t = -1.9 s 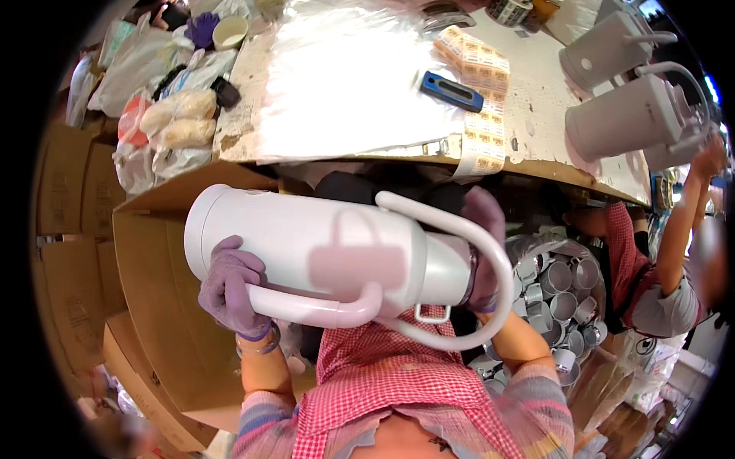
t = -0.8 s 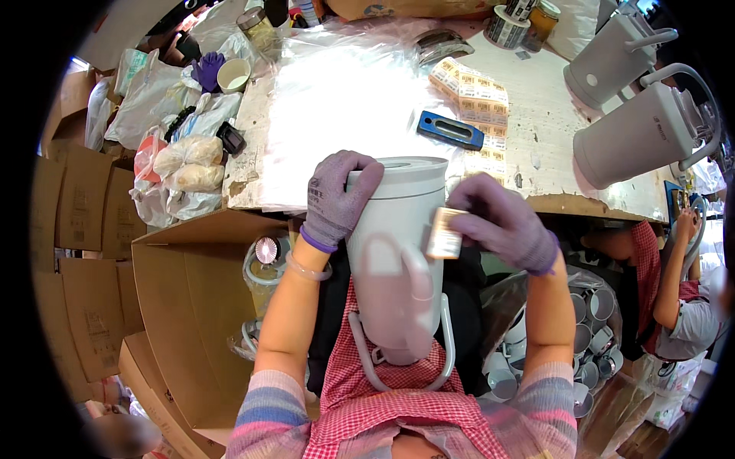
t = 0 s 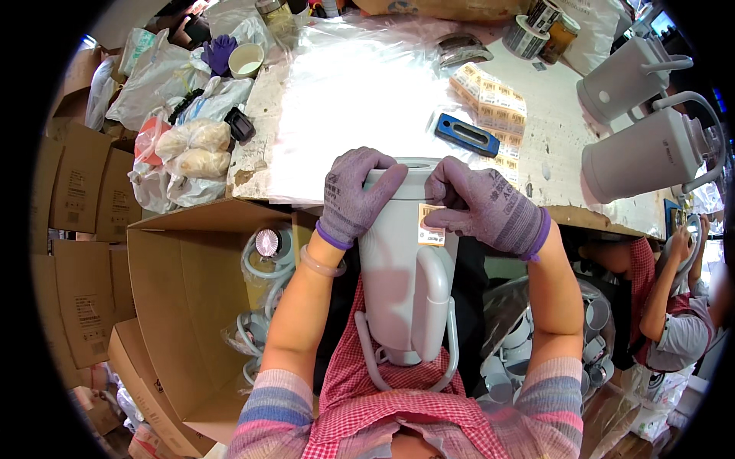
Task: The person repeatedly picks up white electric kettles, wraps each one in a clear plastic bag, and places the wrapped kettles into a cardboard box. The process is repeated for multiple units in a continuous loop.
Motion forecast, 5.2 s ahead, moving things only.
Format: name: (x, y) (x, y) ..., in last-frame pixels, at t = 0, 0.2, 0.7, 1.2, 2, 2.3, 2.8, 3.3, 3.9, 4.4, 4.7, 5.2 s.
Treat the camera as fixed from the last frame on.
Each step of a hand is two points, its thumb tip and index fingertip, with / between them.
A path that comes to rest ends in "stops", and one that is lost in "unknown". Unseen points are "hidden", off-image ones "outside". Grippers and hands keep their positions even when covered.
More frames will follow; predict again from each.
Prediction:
white kettle: (407, 262) (408, 261) (407, 262) (457, 264) (424, 257) (441, 247) stops
orange barcode sticker: (432, 225) (434, 224) (416, 223) (508, 258) (421, 224) (437, 201) stops
left hand: (401, 172)/(390, 169) (400, 171)/(390, 169) (381, 167)/(380, 168) (360, 144)/(353, 131) (363, 158)/(353, 151) (372, 153)/(367, 150) (364, 147)/(360, 151) (365, 132)/(358, 154) (324, 116)/(333, 135) (354, 142)/(361, 145) (334, 137)/(346, 136) (338, 114)/(342, 113)
right hand: (433, 219)/(444, 194) (428, 220)/(443, 195) (477, 149)/(472, 138) (556, 213)/(525, 204) (466, 178)/(461, 173) (427, 141)/(418, 139) (431, 146)/(427, 121) (471, 93)/(477, 99) (458, 145)/(461, 140) (414, 124)/(403, 115) (451, 150)/(448, 147) (433, 118)/(436, 70)

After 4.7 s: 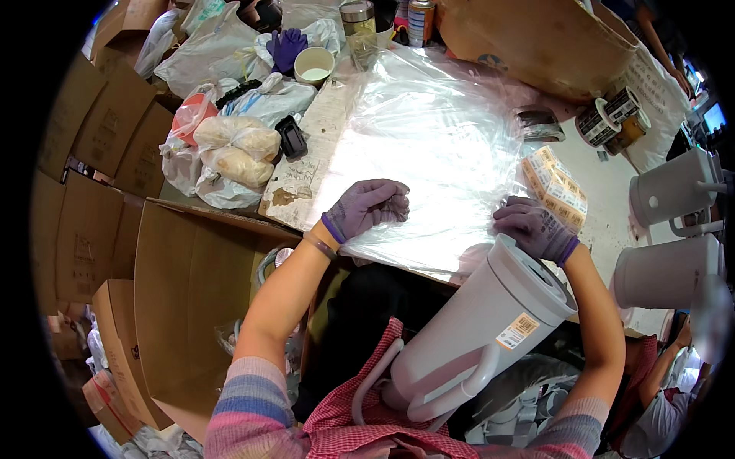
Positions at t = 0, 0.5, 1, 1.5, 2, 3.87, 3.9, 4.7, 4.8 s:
white kettle: (480, 333) (480, 333) (480, 333) (480, 333) (428, 348) (194, 281) (204, 281) (240, 299) (240, 299)
gray cap with chrome rim: (396, 396) (396, 396) (396, 396) (396, 396) (402, 408) (176, 261) (187, 261) (232, 302) hidden
orange barcode sticker: (517, 330) (517, 330) (517, 330) (459, 321) (412, 312) hidden hidden hidden hidden
clear plastic bag: (425, 166) (438, 168) (482, 187) (477, 221) (438, 297) (195, 286) (205, 286) (240, 301) (240, 301)
left hand: (392, 188)/(403, 191) (407, 171)/(410, 170) (414, 212)/(420, 215) (498, 368)/(504, 355) (383, 371)/(373, 344) (167, 267)/(161, 261) (180, 268)/(174, 263) (224, 294)/(218, 283) (232, 287)/(225, 263)
right hand: (504, 233)/(501, 229) (498, 201)/(515, 149) (581, 241)/(602, 229) (521, 295)/(525, 293) (446, 417)/(458, 401) (464, 258)/(476, 227) (463, 259)/(475, 228) (477, 186)/(471, 147) (483, 153)/(485, 130)

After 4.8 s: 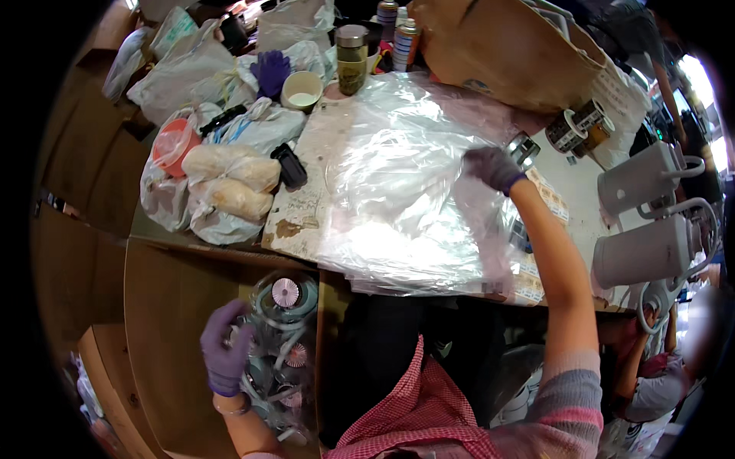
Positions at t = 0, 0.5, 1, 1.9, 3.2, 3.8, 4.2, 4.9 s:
white kettle: (643, 254) (643, 254) (643, 254) (643, 254) (643, 242) (539, 310) (355, 355) (368, 371)
metal tape dispenser: (521, 150) (521, 150) (521, 150) (526, 132) (510, 127) stops
left hand: (250, 327)/(238, 302) (442, 158)/(443, 141) (449, 129)/(445, 115) (454, 107)/(443, 81) (454, 370)/(479, 341) (533, 345)/(502, 227) (332, 377)/(322, 346) (337, 390)/(319, 358)
right hand: (470, 171)/(469, 149) (442, 268)/(444, 237) (484, 241)/(482, 212) (534, 150)/(530, 119) (692, 232)/(708, 233) (626, 345)/(627, 329) (568, 387)/(580, 377) (509, 388)/(497, 368)

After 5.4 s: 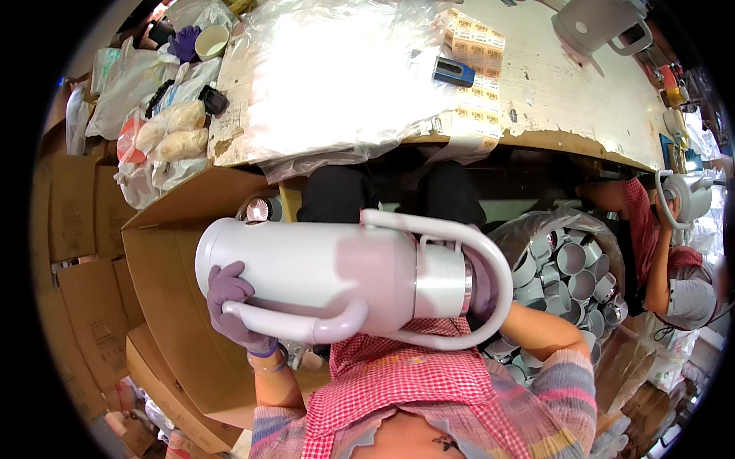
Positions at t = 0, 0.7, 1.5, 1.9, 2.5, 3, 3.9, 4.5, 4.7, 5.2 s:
white kettle: (327, 275) (353, 194) (377, 193) (379, 189) (377, 189) (476, 212) (420, 198) (418, 201) (399, 198) (409, 163)
gray cap with chrome rim: (442, 282) (399, 318) (404, 301) (396, 292) (388, 292) (406, 293) (384, 305) (385, 311) (390, 314) (388, 289)
orange barcode sticker: hidden hidden (467, 140) (417, 130) (374, 131) (548, 193) (453, 158) (437, 162) (380, 136) (402, 104)
clear plastic bag: hidden hidden hidden hidden (315, 59) (315, 59) (302, 75) (318, 71) (265, 27) (299, 0)
strip of orange labels: (477, 75) (472, 70) (472, 54) stops
left hand: (224, 316)/(239, 296) (344, 213)/(334, 211) (340, 102)/(333, 100) (358, 100)/(341, 97) (367, 137)/(339, 92) (338, 144)/(326, 124) (317, 160)/(318, 149) (322, 136)/(321, 135) (184, 72)/(192, 52) (318, 56)/(325, 40)
right hand: (454, 234)/(426, 231) (482, 141)/(483, 127) (491, 153)/(493, 148) (428, 130)/(425, 111) (420, 98)/(435, 76) (589, 133)/(553, 143) (489, 87)/(473, 103) (470, 84)/(461, 100) (404, 68)/(413, 70) (362, 61)/(365, 61)

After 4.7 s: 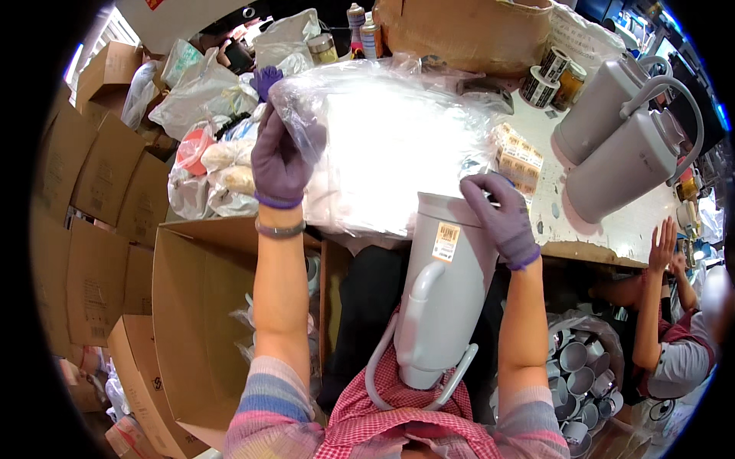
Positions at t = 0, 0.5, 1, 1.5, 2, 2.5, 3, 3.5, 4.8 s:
white kettle: (446, 289) (465, 267) (465, 267) (470, 285) (408, 261) (400, 283) (244, 411) (173, 264) hidden
gray cap with chrome rim: (421, 376) (430, 354) (430, 354) (430, 361) (430, 367) (431, 403) (230, 407) (131, 248) hidden
orange barcode sticker: (446, 241) (474, 227) (474, 227) (467, 261) (358, 202) hidden hidden hidden hidden
clear plastic bag: (373, 120) (410, 113) (447, 146) (481, 229) (390, 207) (370, 246) (251, 405) (176, 269) hidden
left hand: (292, 126)/(304, 112) (410, 162)/(415, 147) (319, 165)/(352, 158) (439, 341)/(422, 307) (376, 276)/(364, 250) (383, 278)/(378, 268) (283, 336)/(281, 301) (145, 253)/(139, 255) (260, 255)/(244, 248)
right hand: (468, 186)/(473, 187) (442, 177)/(441, 174) (555, 149)/(563, 156) (490, 332)/(485, 320) (474, 358)/(482, 346) (473, 378)/(486, 373) (521, 405)/(513, 390) (459, 325)/(446, 300) (679, 162)/(685, 167)

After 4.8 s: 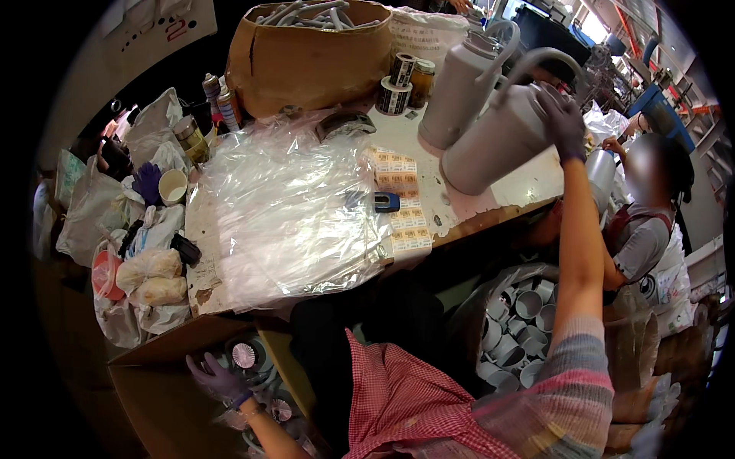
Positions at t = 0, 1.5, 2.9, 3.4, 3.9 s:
white kettle: (503, 140) (344, 372) (346, 321) stops
gray cap with chrome rim: hidden (458, 368) (416, 388) (414, 375) (411, 388)
left hand: (214, 350)/(196, 349) (270, 405)/(267, 376) (368, 337)/(349, 338) (317, 268)/(302, 240) (313, 264)/(300, 244)
right hand: (560, 105)/(567, 106) (492, 347)/(459, 330) (419, 248)/(414, 232) (420, 254)/(421, 249) (418, 253)/(418, 245)

